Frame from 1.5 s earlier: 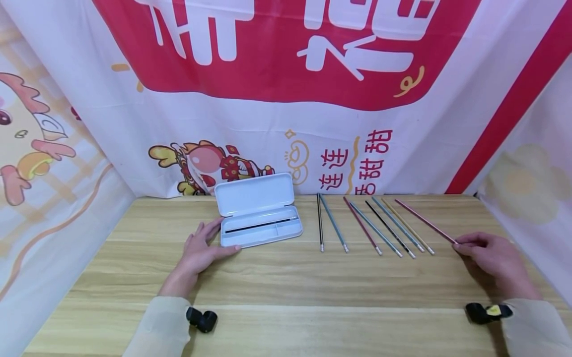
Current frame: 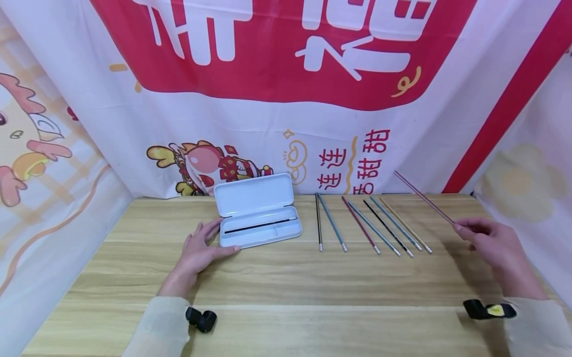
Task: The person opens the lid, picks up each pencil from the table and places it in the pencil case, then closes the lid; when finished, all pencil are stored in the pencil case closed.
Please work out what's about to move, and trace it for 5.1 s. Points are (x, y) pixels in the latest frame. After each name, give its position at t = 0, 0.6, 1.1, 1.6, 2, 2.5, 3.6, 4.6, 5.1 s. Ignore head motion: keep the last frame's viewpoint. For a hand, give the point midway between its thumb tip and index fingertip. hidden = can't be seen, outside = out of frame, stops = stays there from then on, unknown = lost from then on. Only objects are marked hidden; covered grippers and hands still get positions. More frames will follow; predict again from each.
red pencil: (425, 198) (404, 197) (352, 195) (293, 205) (267, 214) (257, 220) stops
right hand: (447, 224) (427, 220) (382, 207) (326, 207) (296, 211) (283, 211) (282, 215) (288, 204) (304, 205)

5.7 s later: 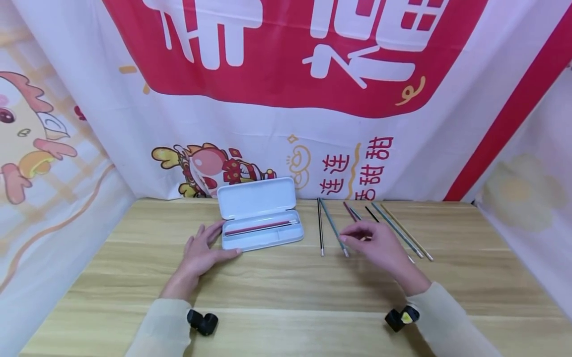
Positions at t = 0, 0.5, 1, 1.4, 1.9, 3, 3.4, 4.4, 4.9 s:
yellow pencil: (407, 231) (407, 231) (407, 231) (407, 231) (407, 231) (406, 229) (406, 230) (415, 218) (418, 209)
right hand: (337, 236) (366, 244) (400, 241) (418, 244) (420, 251) (417, 251) (417, 253) (426, 243) (429, 238)

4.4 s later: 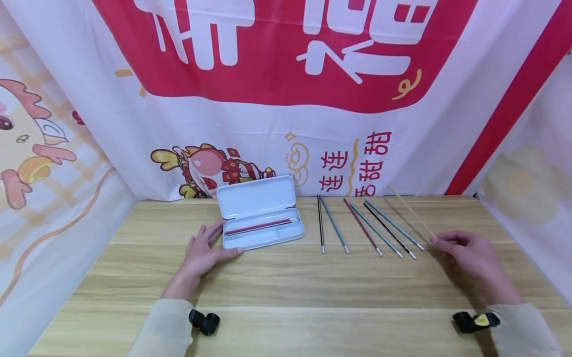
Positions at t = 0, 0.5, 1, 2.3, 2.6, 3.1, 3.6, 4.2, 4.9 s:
yellow pencil: (414, 213) (417, 204) (391, 212) (288, 212) (279, 212) (263, 216) (258, 219) stops
right hand: (427, 238) (430, 233) (404, 227) (317, 209) (308, 207) (290, 211) (283, 213) stops

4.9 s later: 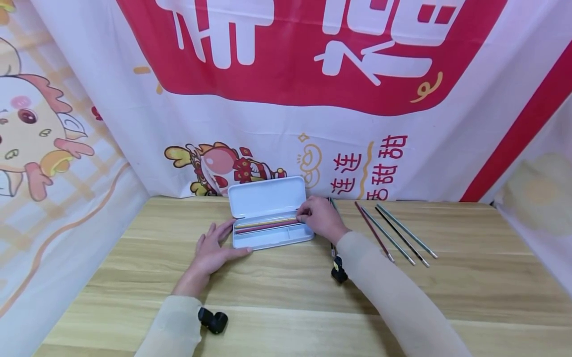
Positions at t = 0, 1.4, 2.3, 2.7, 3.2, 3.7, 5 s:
right hand: (294, 218) (305, 209) (395, 235) (417, 238) (422, 243) (420, 247) (421, 250)

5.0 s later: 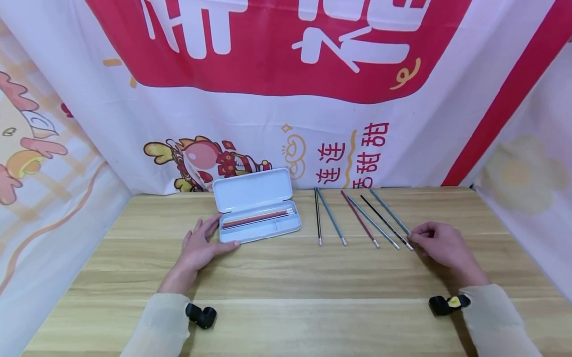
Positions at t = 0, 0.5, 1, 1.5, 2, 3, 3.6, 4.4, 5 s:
teal pencil: (393, 213) (394, 210) (398, 195) (390, 195) (356, 194) (284, 199) (257, 209) stops
right hand: (405, 236) (405, 233) (409, 223) (403, 223) (375, 218) (313, 203) (284, 203) (279, 208) (305, 189)

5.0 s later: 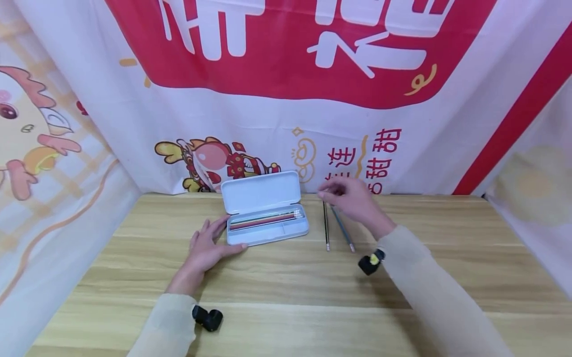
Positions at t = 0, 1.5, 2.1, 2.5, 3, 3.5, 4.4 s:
black pencil: hidden (397, 228) (404, 210) (362, 193) (302, 194) (271, 210) (262, 215)
right hand: (315, 193) (408, 245) (410, 227) (378, 214) (327, 199) (297, 207) (283, 207)

